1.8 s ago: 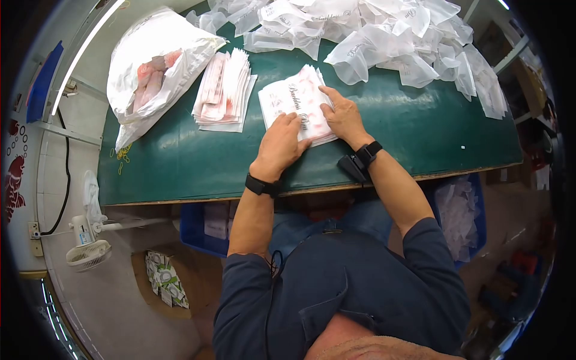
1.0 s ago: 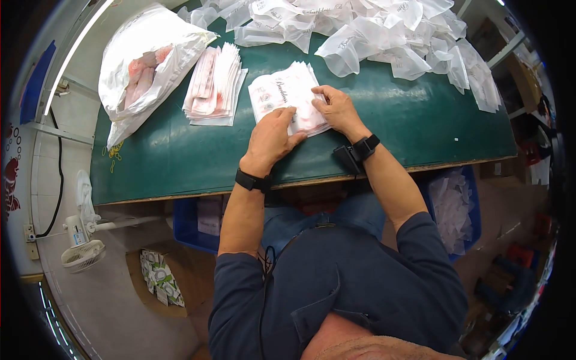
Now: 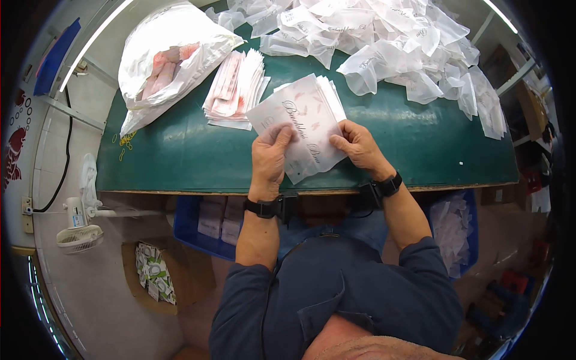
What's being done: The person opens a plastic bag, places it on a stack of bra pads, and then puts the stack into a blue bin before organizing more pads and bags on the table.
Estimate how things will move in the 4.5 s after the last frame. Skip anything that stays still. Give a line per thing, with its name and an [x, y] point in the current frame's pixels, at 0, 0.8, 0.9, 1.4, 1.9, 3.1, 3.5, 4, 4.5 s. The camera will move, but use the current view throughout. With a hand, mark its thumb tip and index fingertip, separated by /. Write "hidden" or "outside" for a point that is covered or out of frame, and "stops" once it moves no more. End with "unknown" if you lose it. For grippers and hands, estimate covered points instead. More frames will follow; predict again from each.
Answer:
frosted plastic bag with black script: [299, 126] [312, 167] [308, 169] [314, 167] [314, 176] [321, 184] [316, 178] [317, 175] [321, 184]
left hand: [288, 131]/[289, 121] [293, 141]/[298, 141] [297, 144]/[301, 144] [298, 150]/[302, 146] [304, 156]/[307, 154] [313, 166]/[316, 163] [309, 161]/[310, 161] [307, 162]/[313, 158] [316, 175]/[317, 171]
right hand: [332, 133]/[331, 132] [310, 136]/[312, 138] [306, 150]/[311, 148] [318, 146]/[322, 150] [316, 159]/[318, 160] [326, 165]/[324, 163] [325, 160]/[333, 153] [323, 169]/[330, 166] [322, 175]/[327, 172]

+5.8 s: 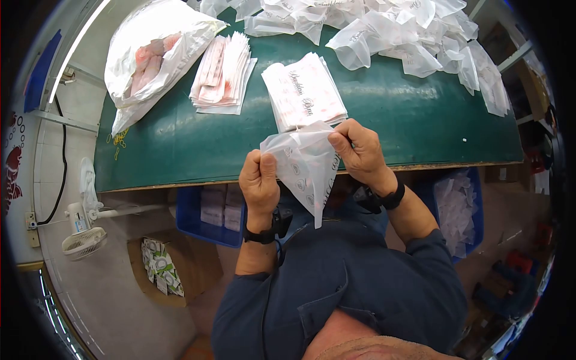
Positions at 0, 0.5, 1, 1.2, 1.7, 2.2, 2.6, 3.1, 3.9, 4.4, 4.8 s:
frosted plastic bag with black script: [306, 166] [318, 176] outside outside hidden hidden hidden hidden hidden hidden hidden
frosted plastic bag with black script: [302, 92] [302, 92] [302, 92] [302, 92] [302, 92] [302, 92] [302, 92] [299, 85] [317, 140] [316, 157] [315, 156]
left hand: [271, 156]/[274, 164] [263, 149]/[267, 156] [276, 145]/[271, 147] [279, 144]/[271, 138] [288, 145]/[278, 131] [284, 144]/[274, 128] [285, 143]/[274, 128] [280, 140]/[272, 127] [301, 139]/[305, 131] [305, 142]/[309, 135] [310, 146]/[313, 139]
right hand: [328, 139]/[336, 142] [330, 148]/[343, 142] [335, 3]/[338, 4] [315, 83]/[324, 74] [297, 133]/[299, 116] [294, 121]/[299, 117] [289, 114]/[295, 107] [293, 104]/[303, 107] [331, 115]/[331, 113] [318, 140]/[323, 141] [319, 144]/[323, 143]

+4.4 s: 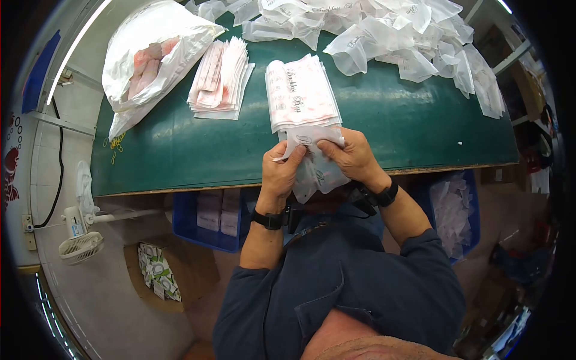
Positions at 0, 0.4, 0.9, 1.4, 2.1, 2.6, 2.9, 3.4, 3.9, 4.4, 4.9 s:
frosted plastic bag with black script: [314, 162] [313, 162] [319, 170] [314, 163] [317, 173] [314, 186] [312, 172] [313, 143] [312, 138] [311, 133] [320, 121]
left hand: [304, 147]/[308, 141] [309, 152]/[312, 144] [314, 155]/[315, 147] [316, 155]/[312, 149] [298, 161]/[300, 158] [292, 161]/[297, 173] [287, 152]/[294, 159] [295, 152]/[303, 152] [281, 149]/[286, 157] [281, 154]/[288, 158] [290, 156]/[288, 158]
right hand: [317, 145]/[321, 146] [317, 150]/[321, 148] [323, 156]/[323, 148] [315, 150]/[324, 150] [330, 149]/[338, 149] [317, 162]/[330, 164] [319, 147]/[330, 147] [316, 153]/[316, 153] [319, 153]/[320, 155] [331, 138]/[332, 155] [337, 134]/[337, 151]

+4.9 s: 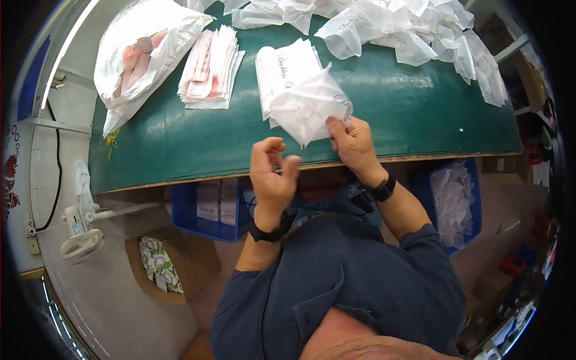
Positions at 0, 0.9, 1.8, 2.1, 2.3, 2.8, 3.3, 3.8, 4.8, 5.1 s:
frosted plastic bag with black script: [309, 106] [271, 114] [306, 125] [289, 154] [292, 162] [287, 157] [144, 137] [152, 144] stops
left hand: [278, 143]/[276, 146] [231, 144]/[240, 145] [249, 160]/[257, 156] [255, 136]/[261, 139] [255, 137]/[263, 141] [253, 142]/[259, 146] [139, 162]/[142, 161] [154, 155]/[145, 160] [277, 127]/[270, 118] [280, 128]/[272, 118]
right hand: [328, 119]/[329, 137] [318, 137]/[317, 148] [343, 92]/[331, 94] [321, 126]/[314, 122] [322, 133]/[320, 132] [325, 112]/[322, 116] [304, 133]/[300, 127] [314, 85]/[325, 81] [321, 76]/[332, 77] [320, 78]/[333, 79]

